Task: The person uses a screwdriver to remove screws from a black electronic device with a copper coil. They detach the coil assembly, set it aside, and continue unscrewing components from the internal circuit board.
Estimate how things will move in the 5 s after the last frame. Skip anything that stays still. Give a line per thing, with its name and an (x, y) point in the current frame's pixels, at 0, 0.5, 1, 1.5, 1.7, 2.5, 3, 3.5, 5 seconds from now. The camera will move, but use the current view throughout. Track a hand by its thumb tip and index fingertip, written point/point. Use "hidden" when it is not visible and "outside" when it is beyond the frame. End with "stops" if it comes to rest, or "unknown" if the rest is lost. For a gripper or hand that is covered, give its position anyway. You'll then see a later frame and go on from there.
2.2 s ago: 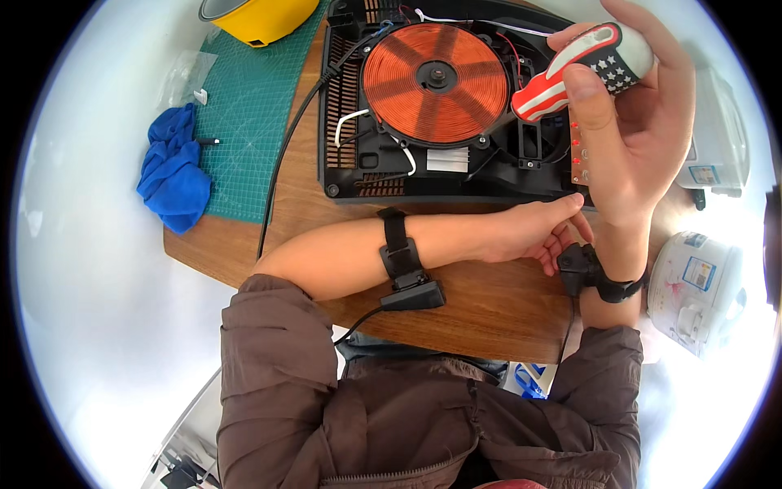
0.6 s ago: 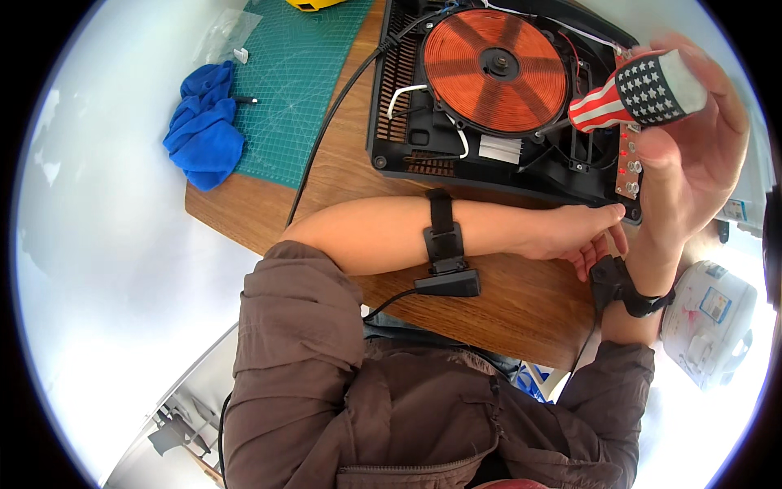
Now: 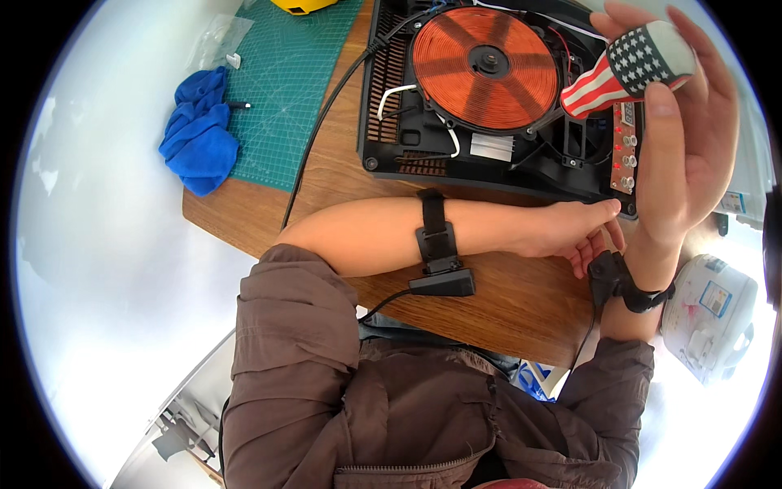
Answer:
stars-and-stripes screwdriver: (604, 83) (610, 86) (619, 85) (622, 88) (620, 91) (617, 92) (607, 83) (667, 125) (528, 121)
small silver screw: (529, 131) (559, 134) (559, 136) (568, 137) (566, 137) (565, 137) (558, 135) (544, 133) hidden
left hand: (616, 210)/(616, 251) (610, 207)/(613, 242) (612, 196)/(617, 243) (610, 198)/(614, 245) (609, 202)/(614, 243) (608, 192)/(613, 244) (609, 194)/(613, 243) (608, 197)/(612, 246) (613, 221)/(603, 243)
right hand: (632, 74)/(665, 12) (667, 99)/(669, 6) (642, 71)/(665, 12) unknown

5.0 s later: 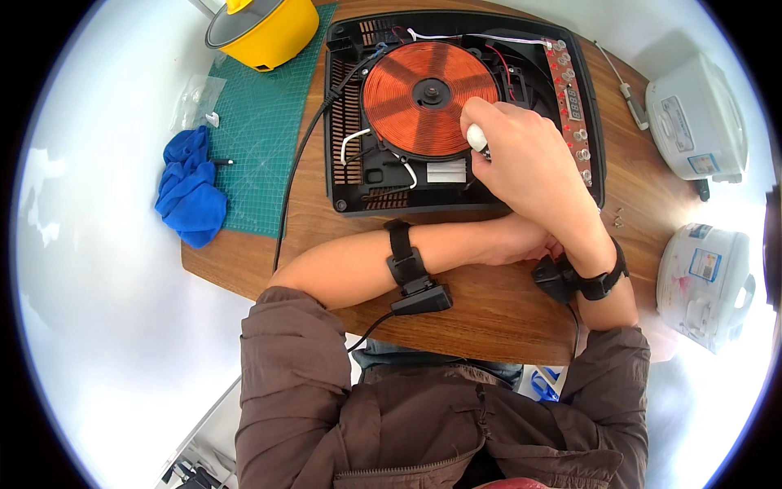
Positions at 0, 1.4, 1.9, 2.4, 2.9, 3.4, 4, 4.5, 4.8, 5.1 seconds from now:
stars-and-stripes screwdriver: (480, 142) (482, 142) (487, 139) (488, 139) (490, 141) (659, 159) (635, 170) (676, 184) (599, 109) (390, 21)
left hand: (581, 219)/(575, 242) (585, 216)/(584, 238) (582, 212)/(586, 234) (582, 214)/(587, 235) (580, 212)/(584, 239) (570, 190)/(583, 240) (567, 189)/(581, 241) (571, 190)/(583, 242) (577, 196)/(577, 250) (587, 218)/(583, 253)
right hand: (486, 145)/(480, 126) (488, 146)/(478, 127) (487, 145)/(485, 122) (487, 146)/(487, 121) (493, 142)/(487, 122) (647, 163)/(650, 152) (617, 178)/(626, 170) (676, 119)/(680, 118) unknown

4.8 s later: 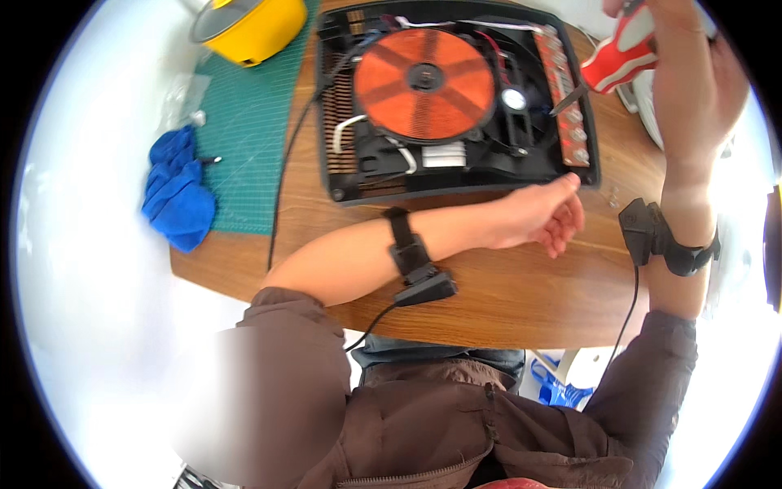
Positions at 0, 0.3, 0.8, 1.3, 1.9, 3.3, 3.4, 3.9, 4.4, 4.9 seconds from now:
stars-and-stripes screwdriver: (596, 83) outside (336, 6) (335, 5) (313, 18) (317, 14) (321, 9) (318, 4) (324, 0) (316, 1)
black power cord: (285, 156) (285, 156) (285, 156) (285, 156) (285, 156) (285, 156) (285, 156) (285, 156) (285, 156) (276, 183)
left hand: (572, 175)/(576, 229) (583, 196)/(581, 231) (584, 192)/(588, 231) (588, 194)/(589, 229) (588, 187)/(590, 227) (587, 171)/(590, 231) (590, 171)/(591, 232) (595, 180)/(595, 228) (591, 224)/(569, 246) (324, 113)/(297, 114)

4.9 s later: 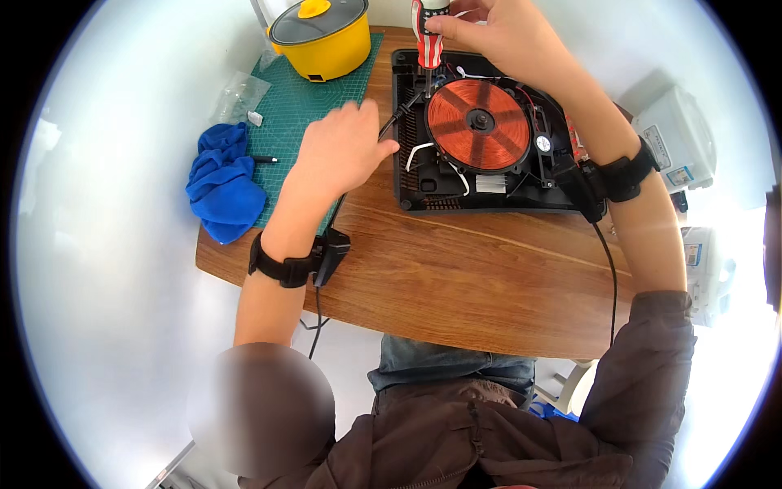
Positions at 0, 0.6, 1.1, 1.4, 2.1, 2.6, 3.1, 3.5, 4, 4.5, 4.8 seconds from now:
stars-and-stripes screwdriver: (429, 43) (431, 46) (431, 49) (428, 50) (425, 49) (437, 43) (427, 53) (426, 54) (437, 52) stops
black power cord: (348, 183) (339, 60) (324, 102) (327, 105) (325, 120) (309, 148) stops
left hand: (394, 134)/(370, 130) (367, 49)/(363, 47) (367, 68)/(366, 66) (371, 73)/(371, 65) (376, 82)/(397, 58) (398, 81)/(402, 76) (419, 95)/(423, 84) (423, 99)/(427, 83) stops
right hand: (438, 21)/outside (437, 26)/outside (424, 20)/outside (424, 17)/outside (423, 15)/outside (431, 11)/outside (432, 9)/outside (435, 10)/outside (433, 20)/outside (440, 23)/outside (454, 29)/outside

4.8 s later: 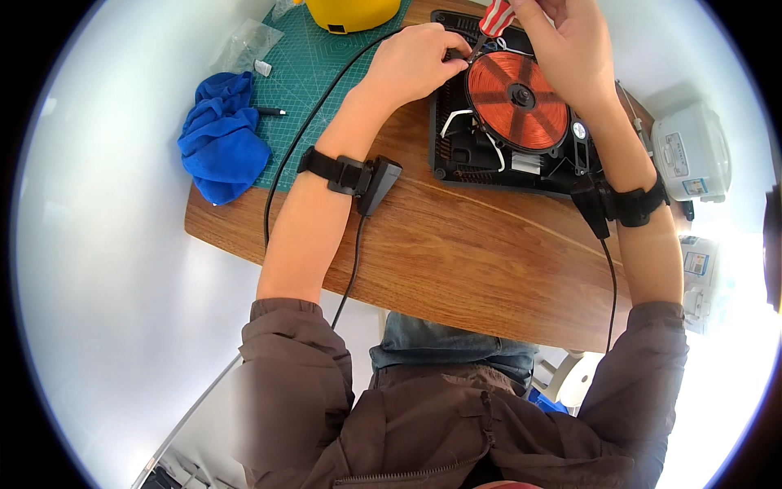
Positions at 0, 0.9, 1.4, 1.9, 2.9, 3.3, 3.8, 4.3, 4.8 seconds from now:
stars-and-stripes screwdriver: (497, 18) (498, 16) (589, 38) (582, 56) (582, 65) (584, 65) (585, 65) (583, 66) (578, 65)
right hand: outside outside (637, 37)/(651, 16) (631, 59)/(642, 40) (625, 64)/(633, 45) (626, 64)/(633, 47) (627, 65)/(634, 47) (626, 64)/(633, 46) (620, 63)/(626, 43)

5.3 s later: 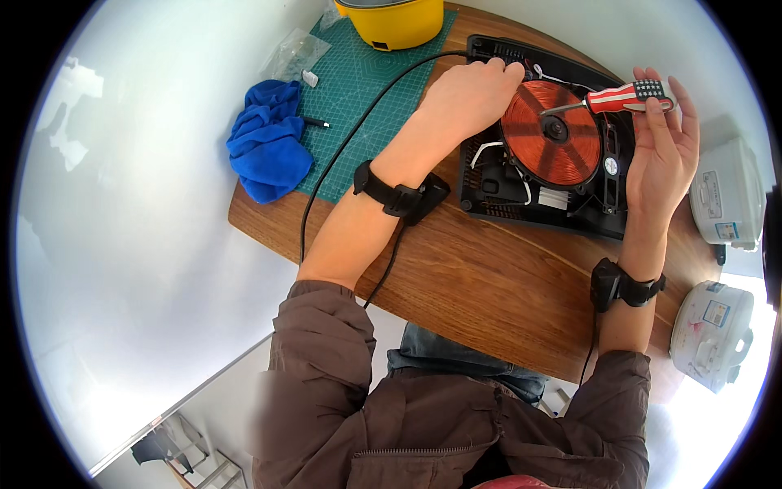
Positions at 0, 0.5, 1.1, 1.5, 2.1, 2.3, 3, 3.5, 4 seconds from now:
stars-and-stripes screwdriver: (613, 99) (646, 140) (670, 138) (677, 139) (663, 141) (661, 140) (708, 190) (668, 223) (689, 209)
left hand: (503, 85)/(502, 77) (509, 77)/(494, 70) (632, 84)/(618, 87) (643, 106)/(633, 113) (634, 109)/(625, 116) (636, 110)/(625, 117) (630, 92)/(613, 114) (629, 108)/(616, 122) (609, 80)/(605, 91)
right hand: (656, 99)/(664, 78) (690, 117)/(689, 97) (634, 126)/(640, 105) (647, 122)/(650, 113) (640, 121)/(641, 115) (640, 122)/(642, 116) (694, 187)/(696, 183) (663, 228)/(664, 225) (681, 207)/(686, 202)

